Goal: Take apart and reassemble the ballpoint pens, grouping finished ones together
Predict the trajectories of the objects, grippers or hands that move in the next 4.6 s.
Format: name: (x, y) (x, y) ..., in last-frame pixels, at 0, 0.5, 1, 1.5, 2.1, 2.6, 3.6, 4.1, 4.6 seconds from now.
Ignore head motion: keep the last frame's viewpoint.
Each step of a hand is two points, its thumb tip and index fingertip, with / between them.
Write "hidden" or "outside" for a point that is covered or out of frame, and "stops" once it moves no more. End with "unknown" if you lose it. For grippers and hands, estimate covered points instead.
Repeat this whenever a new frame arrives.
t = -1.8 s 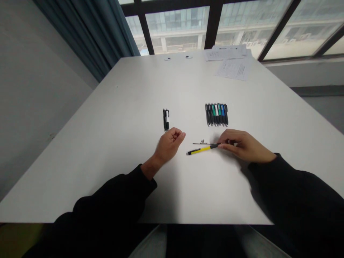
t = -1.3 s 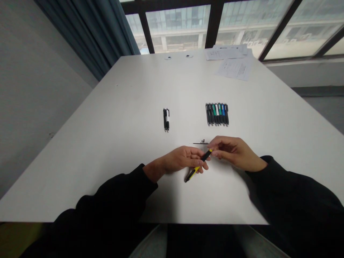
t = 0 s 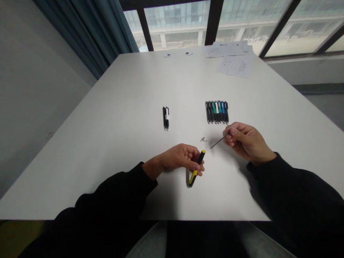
small pen spring: (204, 140) (204, 140) (204, 140) (204, 140) (204, 140) (216, 144) (216, 146) (213, 150) (213, 150)
right hand: (230, 130)/(228, 134) (226, 132)/(226, 135) (208, 150)/(207, 147) (210, 149)/(209, 147) (207, 143)/(207, 142) (215, 145)/(218, 145) (217, 145)/(216, 145) (214, 151)/(211, 149) (214, 151)/(211, 148)

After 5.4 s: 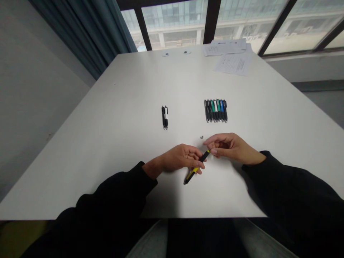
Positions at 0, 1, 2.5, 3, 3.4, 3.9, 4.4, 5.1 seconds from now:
silver pen tip cone: (202, 137) (212, 146) (212, 154) stops
left hand: (205, 167)/(205, 163) (204, 166)/(205, 162) (204, 165)/(203, 168) (204, 167)/(202, 169) (203, 164)/(203, 168) (205, 167)/(202, 168) (205, 166)/(202, 165) (205, 167)/(202, 165)
right hand: (211, 152)/(205, 147) (212, 149)/(209, 147) (210, 159)/(206, 155) (209, 161)/(209, 160) (210, 160)/(210, 157) (208, 155)/(214, 164) (208, 153)/(211, 157) (207, 153)/(217, 159)

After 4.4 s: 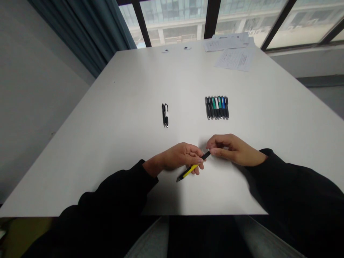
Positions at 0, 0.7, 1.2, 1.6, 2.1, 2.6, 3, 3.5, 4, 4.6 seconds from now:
yellow ballpoint pen: (194, 166) (194, 167) (194, 168) (197, 145) (192, 135) (211, 152) (208, 151) (188, 130) (190, 122) (203, 110)
left hand: (206, 163)/(203, 163) (206, 165)/(203, 163) (206, 166)/(204, 164) (198, 140)/(197, 139) (192, 133)/(190, 130) (215, 161)/(214, 160) (212, 160)/(213, 158) (196, 133)/(193, 137) (197, 127)/(193, 130) (171, 126)/(166, 123)
right hand: (209, 151)/(211, 155) (208, 150)/(218, 157) (207, 152)/(220, 158) (204, 162)/(207, 149) (201, 156)/(201, 149) (214, 121)/(212, 133) (209, 125)/(206, 135) (193, 146)/(204, 151) (195, 135)/(200, 140) (203, 120)/(207, 127)

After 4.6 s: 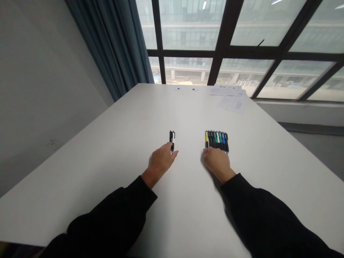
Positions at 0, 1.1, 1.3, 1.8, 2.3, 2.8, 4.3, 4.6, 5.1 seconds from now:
white ballpoint pen with black grip: (173, 142) (198, 161) (201, 162) (200, 160) (200, 160) (200, 161) (184, 177) (185, 171) (184, 168)
left hand: (176, 151)/(172, 148) (187, 162)/(186, 163) (188, 164)/(185, 161) (185, 161)/(185, 159) (184, 157)/(183, 163) (184, 156)/(182, 166) (203, 176)/(195, 188) (201, 167)/(200, 184) (200, 164)/(200, 181)
right hand: (206, 150)/(209, 156) (210, 162)/(210, 161) (215, 165)/(216, 162) (216, 161)/(217, 161) (217, 159)/(219, 167) (217, 159)/(223, 172) (203, 174)/(209, 187) (205, 170)/(205, 181) (204, 176)/(205, 169)

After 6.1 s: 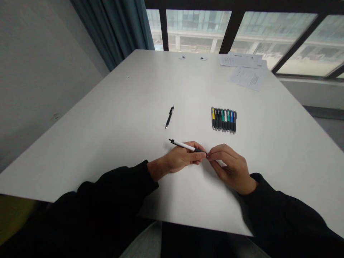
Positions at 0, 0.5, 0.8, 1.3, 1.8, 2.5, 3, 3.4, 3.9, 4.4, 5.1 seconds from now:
white ballpoint pen with black grip: (189, 147) (184, 144) (180, 140) (179, 140) (178, 139) (177, 139) (179, 141) (173, 137) (174, 138) (175, 138) (180, 140)
silver pen tip cone: (207, 155) (207, 157) (209, 154) (208, 144) stops
thin ink refill: hidden hidden hidden hidden hidden hidden (203, 150) (211, 146) (209, 149) stops
left hand: (207, 156)/(203, 153) (202, 145)/(197, 151) (199, 143)/(190, 147) (198, 141)/(193, 145) (196, 139)/(190, 144) (197, 139)/(190, 144) (199, 142)/(191, 148) (193, 133)/(187, 139) (193, 133)/(187, 141) (194, 134)/(187, 142) (199, 138)/(191, 148)
right hand: (212, 159)/(207, 162) (212, 162)/(204, 166) (211, 156)/(211, 157) (208, 147)/(206, 142) (213, 153)/(212, 153) (212, 145)/(211, 145) (207, 155)/(205, 150) (221, 150)/(221, 152) (218, 151)/(216, 150) (219, 150)/(217, 150) (215, 152)/(214, 146)

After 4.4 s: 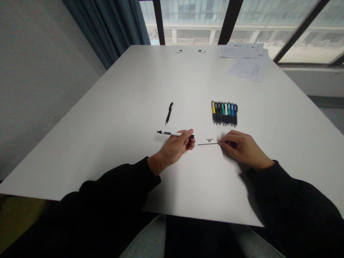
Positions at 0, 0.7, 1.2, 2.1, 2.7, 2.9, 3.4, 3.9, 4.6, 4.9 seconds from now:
white ballpoint pen with black grip: (176, 134) (180, 136) (197, 143) (207, 144) (208, 143) (208, 142) (208, 142) (206, 152) (202, 161) (200, 164)
left hand: (195, 129)/(187, 138) (200, 133)/(192, 143) (193, 131)/(195, 140) (195, 146)/(196, 144) (194, 145)/(195, 141) (194, 144)/(194, 140) (194, 146)/(195, 140) (203, 146)/(206, 147) (205, 172)/(204, 165) (203, 169)/(204, 163)
right hand: (221, 144)/(219, 144) (216, 146)/(215, 141) (215, 151)/(215, 150) (222, 145)/(221, 145) (222, 145)/(223, 143) (222, 145)/(223, 142) (222, 144)/(220, 140) (222, 146)/(220, 145) (216, 146)/(213, 146) (219, 145)/(218, 145)

